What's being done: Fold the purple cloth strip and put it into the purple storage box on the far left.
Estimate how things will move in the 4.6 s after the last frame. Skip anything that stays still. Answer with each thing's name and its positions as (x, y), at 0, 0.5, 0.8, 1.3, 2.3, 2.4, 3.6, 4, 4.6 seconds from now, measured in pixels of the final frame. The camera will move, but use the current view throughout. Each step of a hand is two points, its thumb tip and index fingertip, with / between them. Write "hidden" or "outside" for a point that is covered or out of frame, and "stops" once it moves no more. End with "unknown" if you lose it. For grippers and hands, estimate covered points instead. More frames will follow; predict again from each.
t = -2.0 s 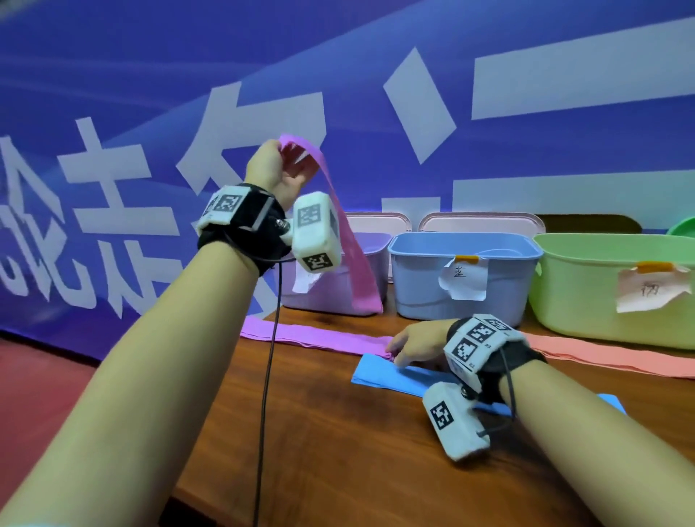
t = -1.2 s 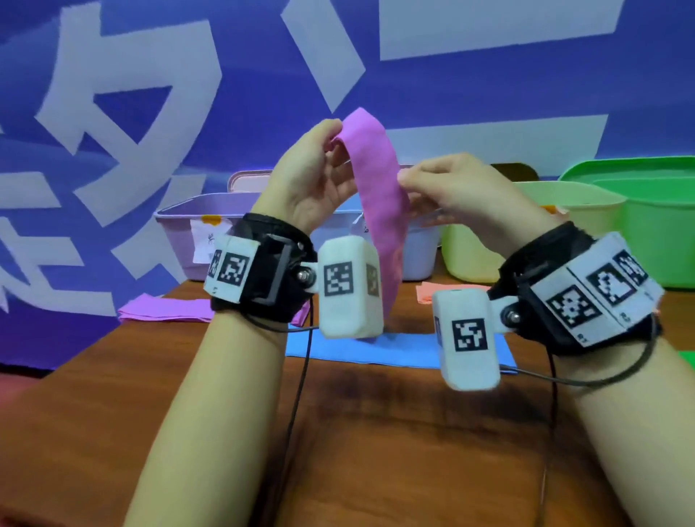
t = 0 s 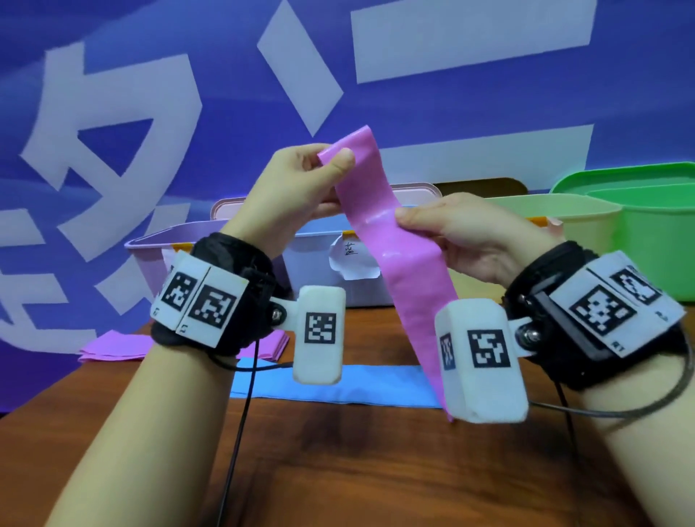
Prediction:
purple cloth strip: (407, 261) (413, 237) (417, 239) (390, 226) (388, 248) (385, 251) (413, 266) (413, 249) (386, 224)
left hand: (353, 153)/(366, 165) (339, 141)/(353, 150) (399, 172)/(403, 178) (355, 138)/(357, 182) (345, 136)/(361, 182) (338, 138)/(351, 181) (356, 160)/(346, 167) (406, 211)/(403, 196) (367, 197)/(374, 190)
right hand: (389, 217)/(390, 228) (394, 189)/(381, 176) (404, 168)/(394, 162) (381, 202)/(385, 199) (375, 208)/(378, 232) (376, 207)/(380, 229) (389, 208)/(390, 216) (406, 175)/(395, 197) (396, 206)/(405, 193)

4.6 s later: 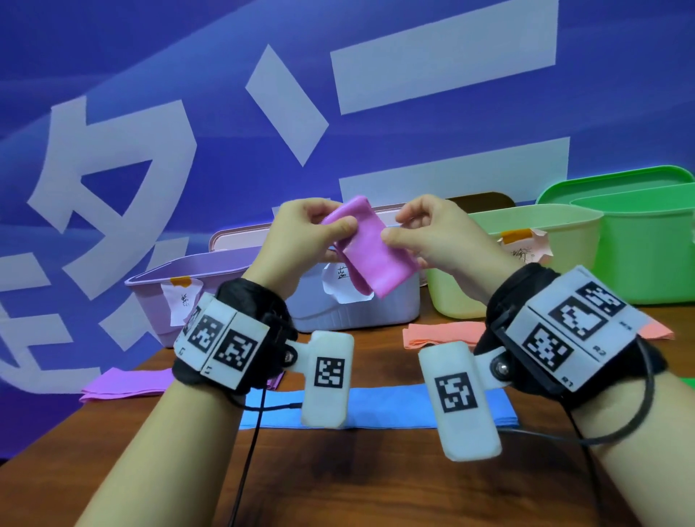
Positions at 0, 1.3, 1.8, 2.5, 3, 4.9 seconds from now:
purple cloth strip: (371, 248) (333, 221) (261, 115) (160, 121) (204, 154) (225, 311)
left hand: (351, 223)/(358, 216) (306, 215)/(309, 206) (252, 101)/(253, 97) (164, 104)/(168, 105) (185, 157)/(193, 162) (212, 296)/(216, 310)
right hand: (379, 230)/(388, 217) (352, 200)/(348, 183) (272, 111)/(275, 95) (160, 83)/(164, 86) (220, 132)/(213, 122) (238, 299)/(240, 313)

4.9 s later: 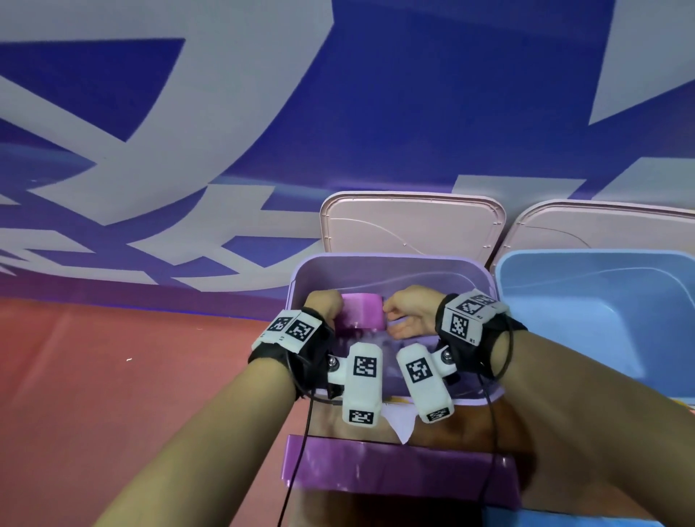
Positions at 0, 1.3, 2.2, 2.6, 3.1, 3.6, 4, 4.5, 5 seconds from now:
purple cloth strip: (400, 469) (389, 465) outside (425, 502) (450, 486) outside outside hidden outside
left hand: (343, 297)/(341, 300) (308, 452)/(284, 452) (424, 498)/(420, 500) (421, 513)/(417, 505) (291, 477)/(280, 472) (296, 465)/(288, 453) (398, 504)/(397, 455) (403, 511)/(400, 458) outside/(540, 517)
right hand: (390, 315)/(386, 322) (486, 488)/(473, 440) (443, 496)/(437, 492) (428, 482)/(419, 473) (531, 468)/(507, 460) outside outside unknown

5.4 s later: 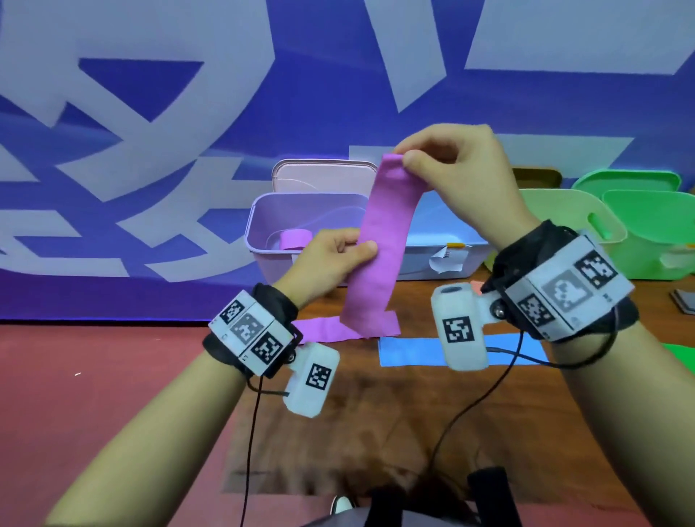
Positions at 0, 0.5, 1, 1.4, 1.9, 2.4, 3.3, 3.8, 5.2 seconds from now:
purple cloth strip: (382, 241) (360, 255) (344, 258) (347, 237) (358, 254) (385, 274) (369, 229) (354, 221) (356, 230)
left hand: (372, 242)/(381, 250) (335, 182)/(370, 210) (329, 208)/(344, 218) (320, 180)/(342, 190) (327, 195)/(347, 204) (363, 261)/(381, 237) (356, 210)/(361, 195) (346, 211)/(342, 202) (333, 230)/(348, 215)
right hand: (406, 156)/(392, 156) (358, 239)/(355, 238) (345, 250)/(345, 251) (358, 224)/(354, 231) (364, 244)/(354, 245) (381, 212)/(363, 224) (378, 170)/(363, 168) (352, 200)/(354, 162) (362, 226)/(362, 191)

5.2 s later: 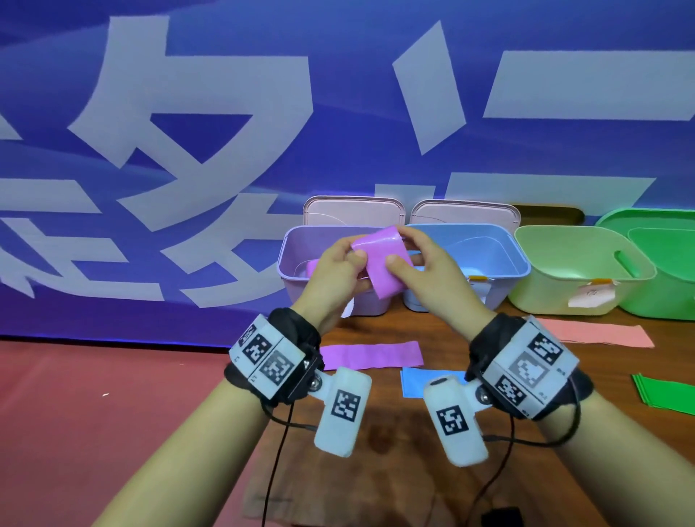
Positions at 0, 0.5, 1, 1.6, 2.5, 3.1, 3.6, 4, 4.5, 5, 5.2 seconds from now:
purple cloth strip: (383, 259) (376, 247) (400, 237) (427, 228) (369, 223) (363, 226) (347, 241) (325, 256) (324, 289) (323, 287) (329, 278)
left hand: (362, 258)/(376, 245) (357, 243)/(367, 242) (381, 233)/(381, 229) (415, 225)/(412, 227) (362, 213)/(373, 222) (358, 216)/(363, 225) (334, 238)/(339, 234) (313, 258)/(313, 257) (313, 283)/(308, 288) (313, 280)/(309, 287) (313, 269)/(311, 277)
right hand: (388, 255)/(389, 224) (372, 261)/(379, 204) (402, 230)/(397, 216) (423, 216)/(420, 210) (353, 233)/(357, 210) (346, 236)/(353, 215) (352, 235)/(357, 221) (336, 256)/(336, 253) (336, 286)/(337, 283) (336, 282)/(336, 288) (344, 272)/(345, 277)

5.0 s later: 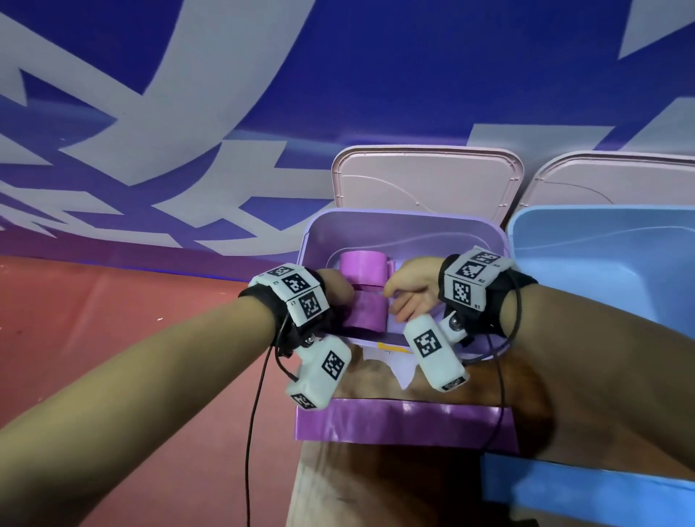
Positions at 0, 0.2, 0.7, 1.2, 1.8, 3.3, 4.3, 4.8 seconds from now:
purple cloth strip: (404, 424) (404, 424) (404, 424) (389, 419) (418, 436) outside outside outside
purple cloth strip: hidden hidden hidden hidden hidden (374, 457) outside outside
left hand: (350, 300)/(344, 302) (349, 295)/(345, 303) (367, 326)/(372, 333) (323, 395)/(304, 375) (354, 412)/(363, 416) (363, 439)/(340, 426) outside/(563, 502) (535, 473)/(571, 488)
right hand: (385, 299)/(386, 309) (400, 295)/(401, 306) (421, 339)/(418, 334) (447, 442)/(439, 394) (434, 441)/(421, 390) outside (635, 453)/(644, 474) (686, 490)/(665, 494)

